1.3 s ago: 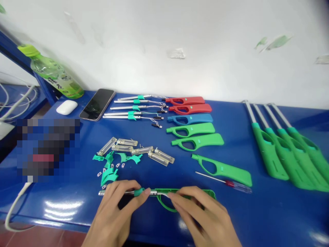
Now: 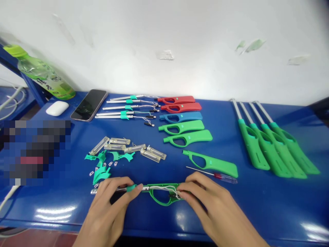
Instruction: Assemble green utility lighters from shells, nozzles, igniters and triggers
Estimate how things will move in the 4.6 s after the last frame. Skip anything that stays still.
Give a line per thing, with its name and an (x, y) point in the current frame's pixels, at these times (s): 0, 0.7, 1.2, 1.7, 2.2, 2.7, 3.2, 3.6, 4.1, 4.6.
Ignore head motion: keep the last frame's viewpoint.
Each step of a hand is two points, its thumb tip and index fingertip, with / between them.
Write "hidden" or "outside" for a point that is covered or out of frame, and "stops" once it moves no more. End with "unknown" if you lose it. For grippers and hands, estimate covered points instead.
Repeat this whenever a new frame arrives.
metal nozzle with teal collar and wired igniter: (132, 188) (132, 188) (132, 189) (132, 189) (132, 188) (131, 189) (132, 190) (133, 191) (135, 193) (137, 193)
left hand: (123, 195)/(142, 188) (124, 193)/(142, 186) (124, 195)/(143, 188) (124, 194)/(143, 187) (124, 195)/(143, 187) (125, 194)/(143, 187) (125, 195)/(151, 186) (132, 197)/(152, 192) (129, 198)/(149, 191) (134, 190)/(141, 184)
right hand: (184, 190)/(177, 194) (187, 189)/(170, 192) (181, 190)/(174, 198) (182, 186)/(177, 192) (183, 185)/(169, 188) (186, 200)/(181, 195) (186, 199)/(178, 198) (186, 200)/(179, 199) (191, 200)/(182, 200) (191, 200)/(183, 200)

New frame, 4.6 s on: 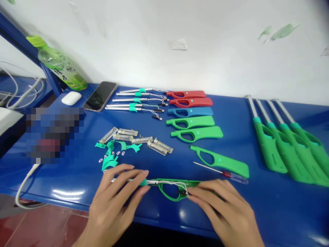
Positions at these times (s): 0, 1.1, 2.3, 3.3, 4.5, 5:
teal plastic trigger: hidden (173, 196) (179, 194) (179, 189) stops
left hand: (140, 179)/(148, 173) (147, 202)/(164, 193) (157, 192)/(172, 189) (157, 187)/(171, 188) (157, 192)/(173, 183) (159, 197)/(174, 184)

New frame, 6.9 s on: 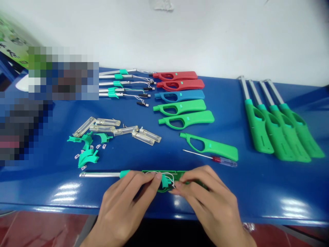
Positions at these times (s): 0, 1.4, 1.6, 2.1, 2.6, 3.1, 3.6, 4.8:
left hand: (149, 187)/(160, 177) (125, 180)/(140, 175) (133, 179)/(142, 174) (132, 178)/(146, 175) (138, 177)/(145, 179) (141, 175)/(147, 170) (141, 176)/(152, 169) (93, 147)/(95, 146)
right hand: (180, 186)/(175, 194) (186, 191)/(180, 181) (184, 188)/(177, 173) (185, 188)/(178, 174) (184, 186)/(178, 174) (184, 187)/(177, 174) (185, 186)/(173, 175) (143, 144)/(141, 138)

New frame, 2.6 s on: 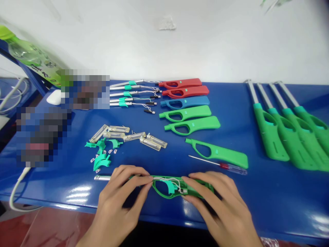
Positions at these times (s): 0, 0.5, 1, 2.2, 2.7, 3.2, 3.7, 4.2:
clear fuel tank: (151, 144) (151, 144) (151, 144) (147, 144) (164, 154) (197, 169) (209, 161) (201, 176)
left hand: (146, 181)/(153, 183) (149, 179)/(154, 174) (148, 180)/(159, 173) (107, 152)/(108, 151) (109, 150)/(114, 151) (111, 151)/(115, 149) (112, 152)/(113, 152) (152, 153)/(148, 166)
right hand: (191, 192)/(184, 179) (191, 192)/(184, 179) (192, 192)/(179, 180) (150, 149)/(148, 144) (170, 157)/(173, 155) (211, 177)/(205, 169) (220, 171)/(211, 158) (207, 182)/(200, 174)

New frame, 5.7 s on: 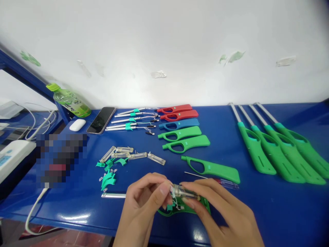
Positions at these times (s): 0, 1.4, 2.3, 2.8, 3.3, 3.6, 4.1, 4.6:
metal nozzle with teal collar and wired igniter: (124, 196) (124, 196) (124, 196) (133, 196) (130, 196) (130, 197) (133, 196) (135, 194)
clear fuel tank: (184, 193) (184, 197) (182, 203) (193, 204) (182, 222) (183, 222) (197, 203) (190, 199)
small metal lever clip: (170, 193) (171, 194) (173, 203) (186, 207) (175, 230) (177, 229) (191, 206) (180, 198)
left hand: (172, 180)/(170, 187) (171, 188)/(170, 206) (171, 195)/(166, 216) (158, 199)/(168, 195) (158, 200)/(167, 199) (159, 200)/(167, 202) (162, 192)/(174, 187) (166, 196)/(176, 193)
right hand: (189, 196)/(181, 188) (191, 201)/(182, 190) (203, 206)/(182, 194) (189, 200)/(186, 206) (181, 201)/(181, 211) (183, 199)/(182, 213) (188, 203)/(190, 202) (190, 198)/(186, 201)

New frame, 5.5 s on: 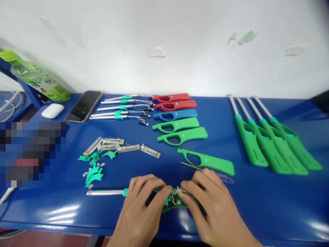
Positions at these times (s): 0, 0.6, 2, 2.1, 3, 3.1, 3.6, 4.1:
left hand: (159, 191)/(172, 189) (159, 194)/(172, 193) (159, 194)/(172, 198) (158, 195)/(172, 199) (147, 198)/(157, 189) (148, 198)/(158, 190) (146, 202)/(163, 194) (152, 203)/(165, 195)
right hand: (185, 192)/(179, 192) (184, 194)/(178, 192) (184, 196)/(178, 194) (184, 196)/(179, 194) (185, 196)/(183, 189) (185, 196)/(182, 189) (191, 199)/(182, 191) (204, 195)/(182, 190)

